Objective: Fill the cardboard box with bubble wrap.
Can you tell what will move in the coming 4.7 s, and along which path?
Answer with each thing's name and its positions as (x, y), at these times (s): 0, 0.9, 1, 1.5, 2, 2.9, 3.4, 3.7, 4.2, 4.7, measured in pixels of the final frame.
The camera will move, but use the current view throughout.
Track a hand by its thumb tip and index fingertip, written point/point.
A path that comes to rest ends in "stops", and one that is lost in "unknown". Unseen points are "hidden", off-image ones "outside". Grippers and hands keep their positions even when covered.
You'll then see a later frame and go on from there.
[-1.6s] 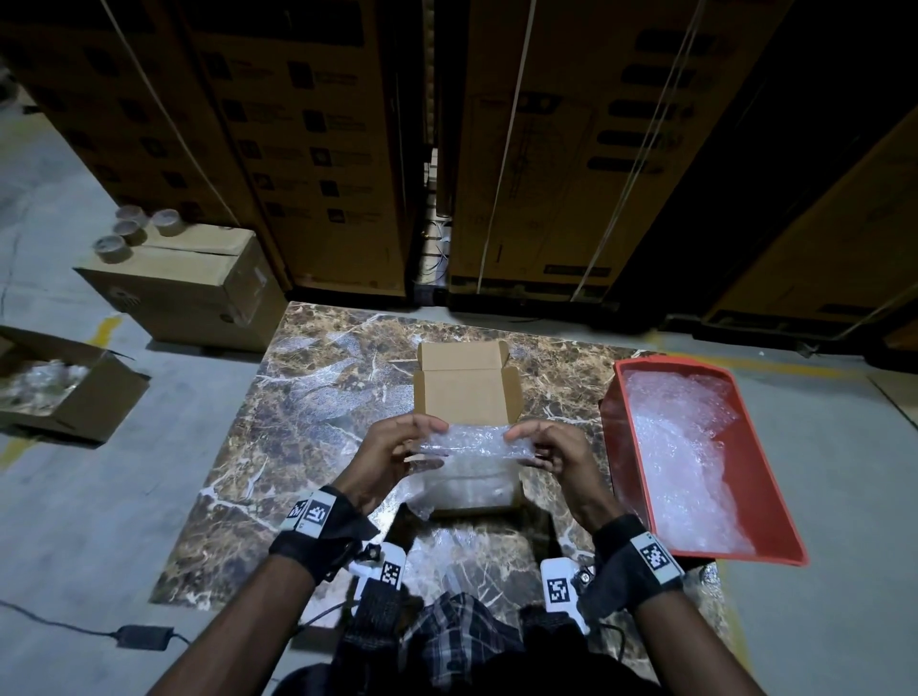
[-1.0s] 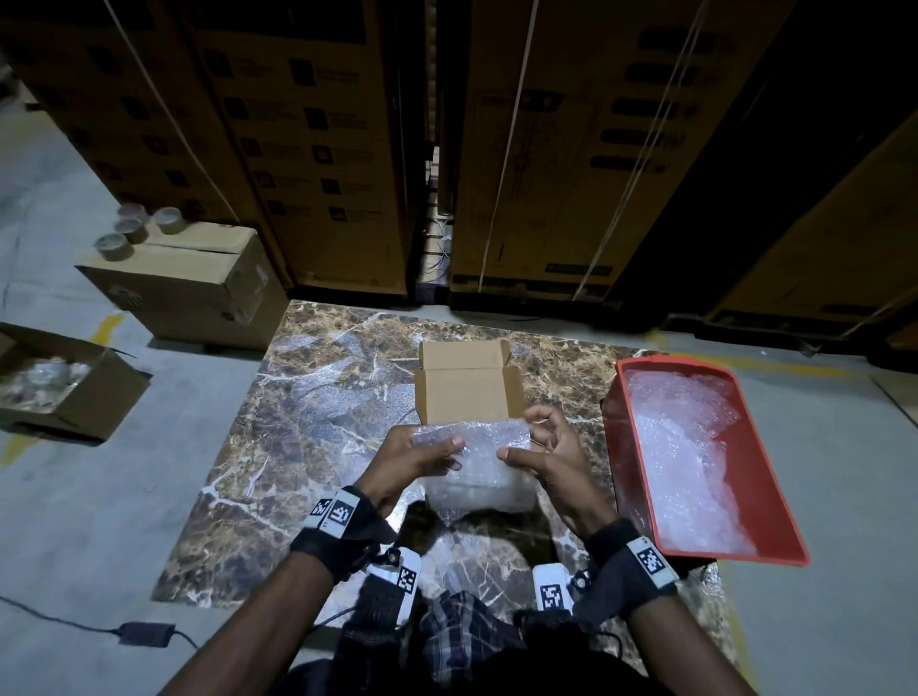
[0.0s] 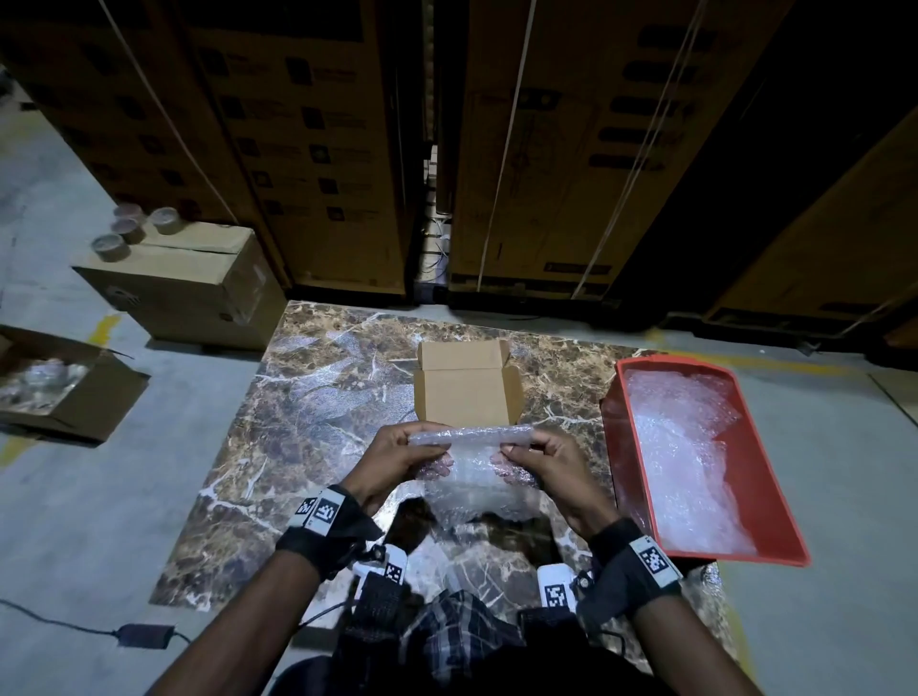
left hand: (441, 453)/(449, 437) (462, 451)/(445, 403) (470, 456)/(443, 406) (456, 458)/(457, 442) (421, 429)/(446, 435) (461, 446)/(451, 435) (456, 454)/(455, 437) (438, 461)/(447, 440) (444, 445)/(446, 444) (452, 479)/(450, 468)
right hand: (507, 452)/(500, 445) (501, 448)/(511, 424) (503, 447)/(522, 409) (503, 453)/(502, 439) (516, 437)/(504, 436) (496, 458)/(507, 438) (502, 456)/(502, 453) (510, 463)/(496, 448) (505, 442)/(500, 450) (505, 479)/(510, 455)

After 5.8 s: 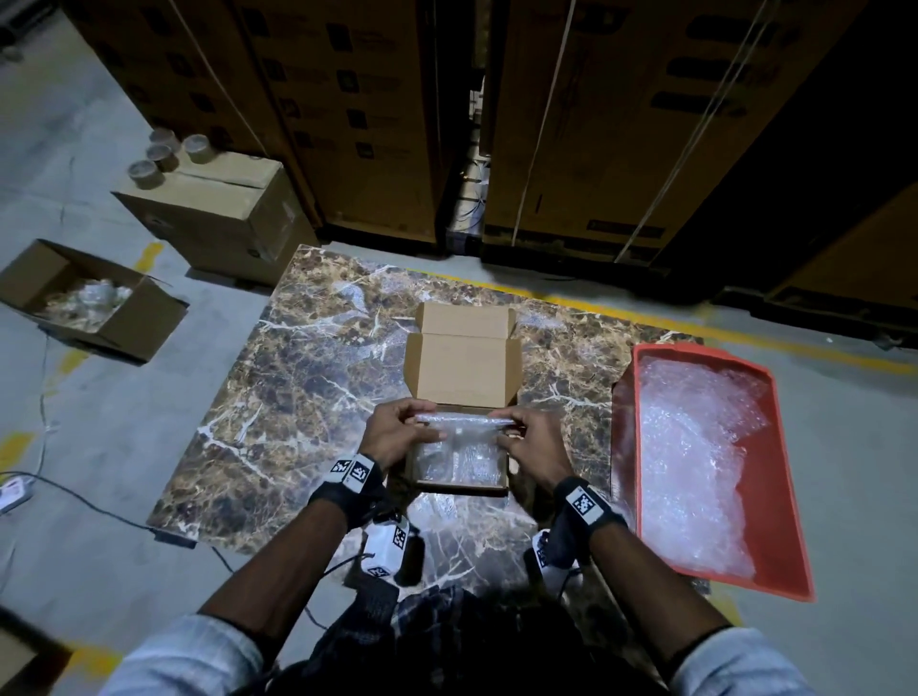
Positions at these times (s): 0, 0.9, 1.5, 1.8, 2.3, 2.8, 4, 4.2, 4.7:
left hand: (441, 439)/(436, 413) (426, 418)/(431, 407) (410, 417)/(419, 408) (404, 419)/(404, 415) (418, 407)/(417, 404) (427, 414)/(430, 407) (468, 408)/(474, 405) (500, 416)/(509, 416) (547, 442)/(558, 443)
right hand: (493, 438)/(488, 419) (493, 421)/(486, 414) (496, 410)/(493, 407) (500, 412)/(495, 413) (498, 412)/(492, 410) (488, 415)/(484, 412) (592, 386)/(589, 386) (702, 401)/(702, 411) (652, 438)/(677, 457)

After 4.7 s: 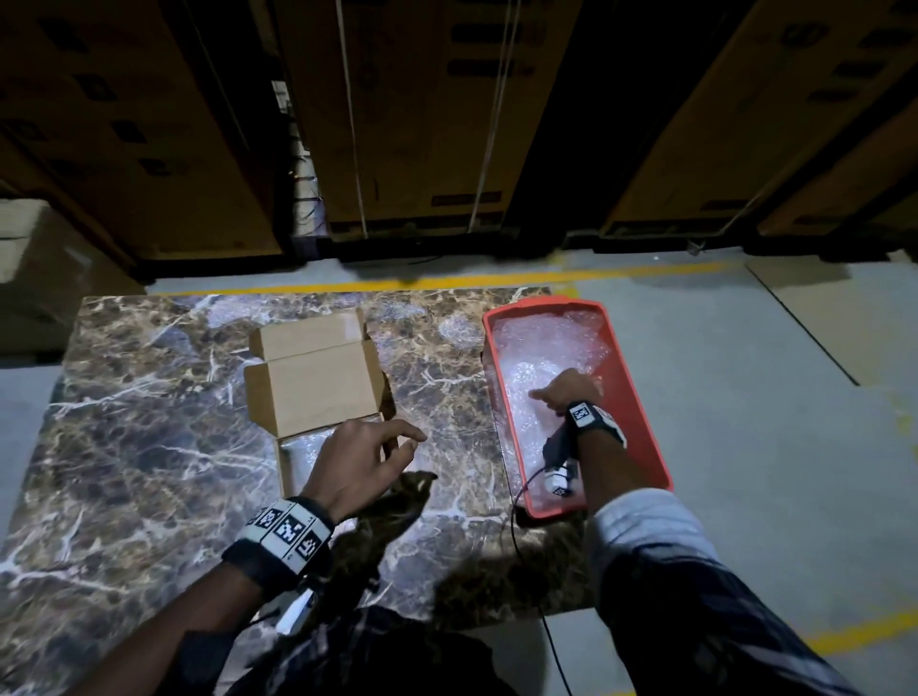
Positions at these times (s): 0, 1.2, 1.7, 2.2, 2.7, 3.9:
bubble wrap sheet: hidden (479, 383) (379, 411) (358, 414) (318, 454) (302, 477)
left hand: (412, 440)/(424, 437) (453, 439)/(444, 366) (291, 385)/(283, 377) (299, 435)/(306, 432) (256, 455)/(244, 436) (202, 452)/(220, 456)
right hand: (525, 394)/(550, 404) (503, 332)/(540, 353) (419, 382)/(430, 361) (416, 404)/(429, 346) (387, 433)/(386, 415) (386, 423)/(361, 438)

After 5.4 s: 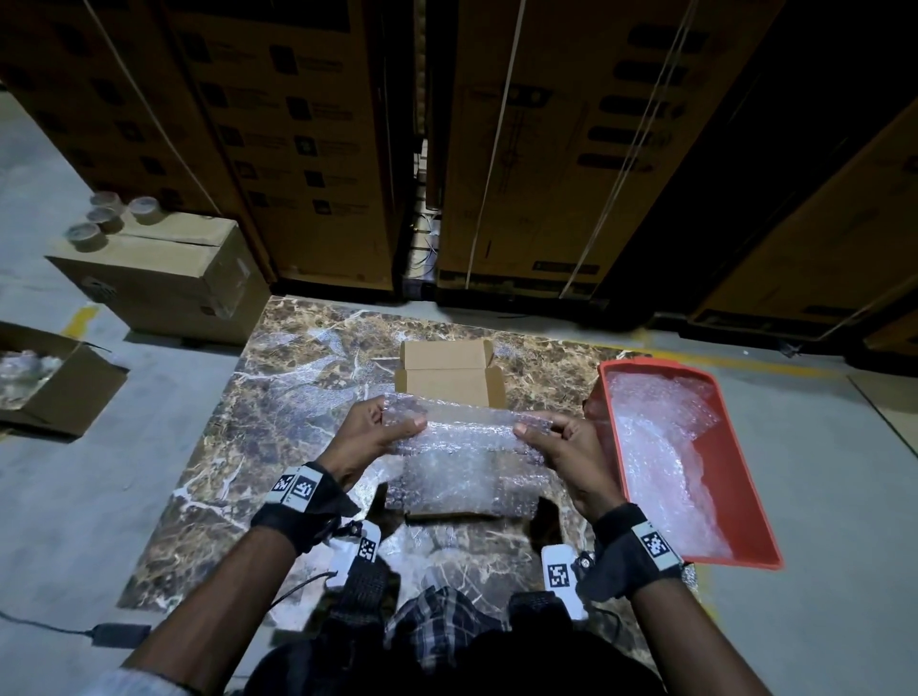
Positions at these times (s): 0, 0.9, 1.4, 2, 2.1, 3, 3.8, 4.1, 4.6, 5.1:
bubble wrap sheet: (465, 451) (468, 452) (469, 435) (467, 421) (467, 420) (471, 441) (466, 440) (465, 440) (473, 455) (478, 464)
left hand: (425, 424)/(420, 413) (397, 436)/(415, 420) (396, 403)/(413, 419) (419, 426)/(417, 394) (416, 426)/(412, 419) (387, 399)/(406, 419) (403, 444)/(409, 432) (383, 444)/(407, 435) (425, 449)/(414, 424) (461, 490)/(461, 471)
right hand: (519, 432)/(521, 419) (537, 439)/(527, 428) (553, 410)/(531, 422) (525, 427)/(537, 404) (526, 429)/(530, 420) (557, 416)/(533, 425) (532, 446)/(526, 432) (541, 439)/(526, 439) (513, 460)/(512, 437) (513, 469)/(509, 433)

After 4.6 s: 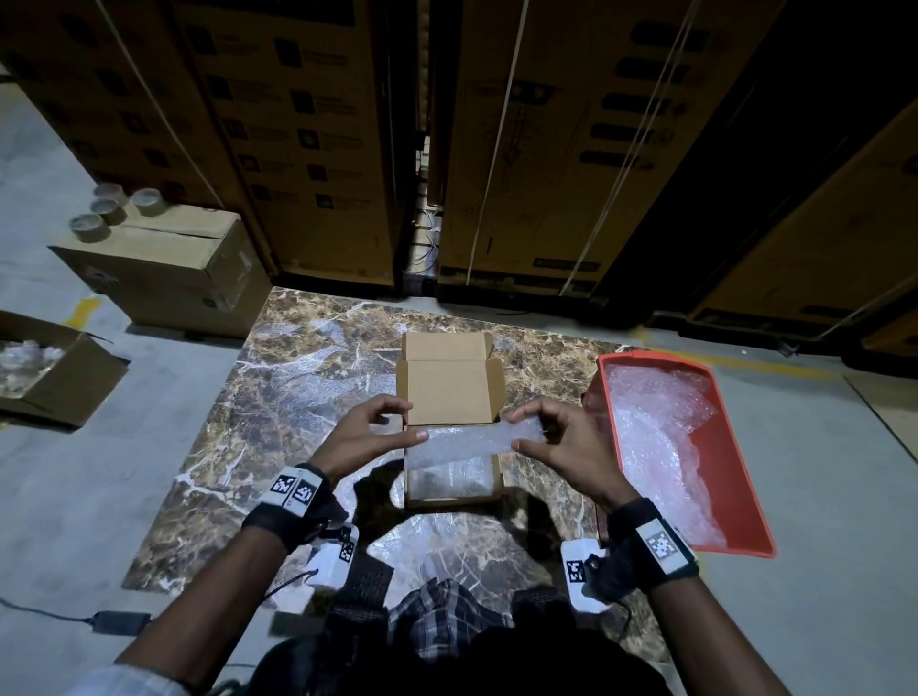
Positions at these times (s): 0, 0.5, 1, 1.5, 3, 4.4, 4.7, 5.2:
bubble wrap sheet: (473, 441) (478, 449) (455, 482) (433, 476) (455, 500) stops
left hand: (426, 433)/(415, 410) (461, 475)/(461, 457) (452, 489)/(437, 496) (449, 463)/(446, 476) (409, 514)/(410, 506) (431, 507)/(414, 498) (416, 510)/(407, 504) (408, 512)/(406, 493)
right hand: (513, 446)/(512, 422) (512, 454)/(509, 419) (479, 517)/(479, 446) (480, 476)/(473, 454) (490, 509)/(483, 497) (495, 493)/(491, 485) (489, 498)/(490, 496) (494, 502)/(494, 498)

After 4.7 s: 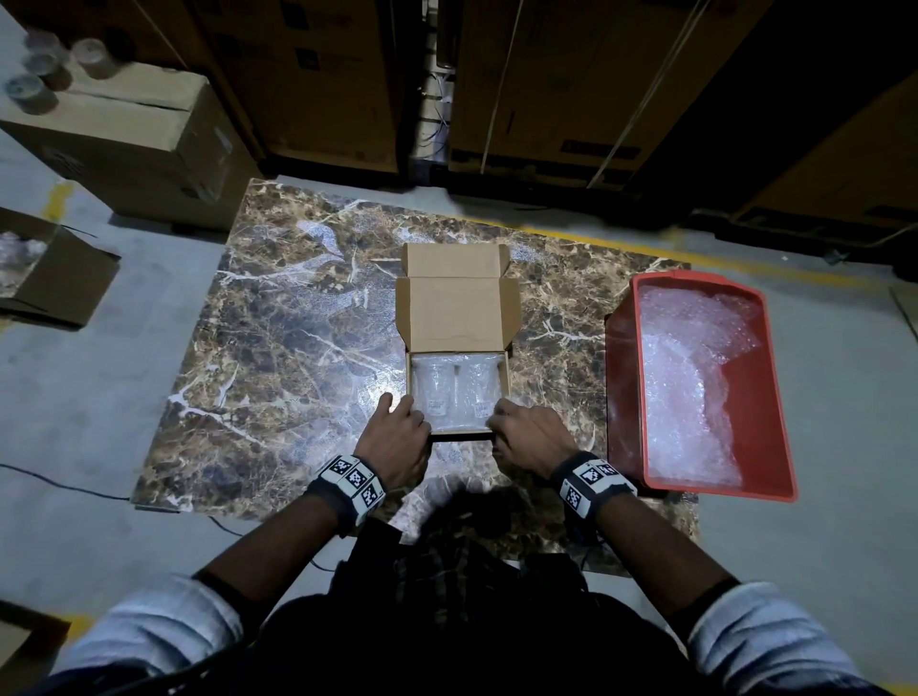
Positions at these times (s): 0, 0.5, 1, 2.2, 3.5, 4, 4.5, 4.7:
bubble wrap sheet: hidden hidden hidden hidden (663, 364) (710, 356) (590, 336) (513, 353)
left hand: (419, 443)/(410, 434) (411, 443)/(409, 423) (414, 459)/(414, 439) (404, 447)/(407, 419) (600, 391)/(599, 390) (603, 390)/(602, 387) (587, 333)/(569, 362) (513, 324)/(527, 330)
right hand: (497, 432)/(498, 428) (502, 437)/(502, 431) (500, 429)/(516, 435) (509, 442)/(507, 429) (638, 375)/(659, 387) (706, 363)/(719, 369) (545, 380)/(556, 382) (518, 369)/(530, 357)

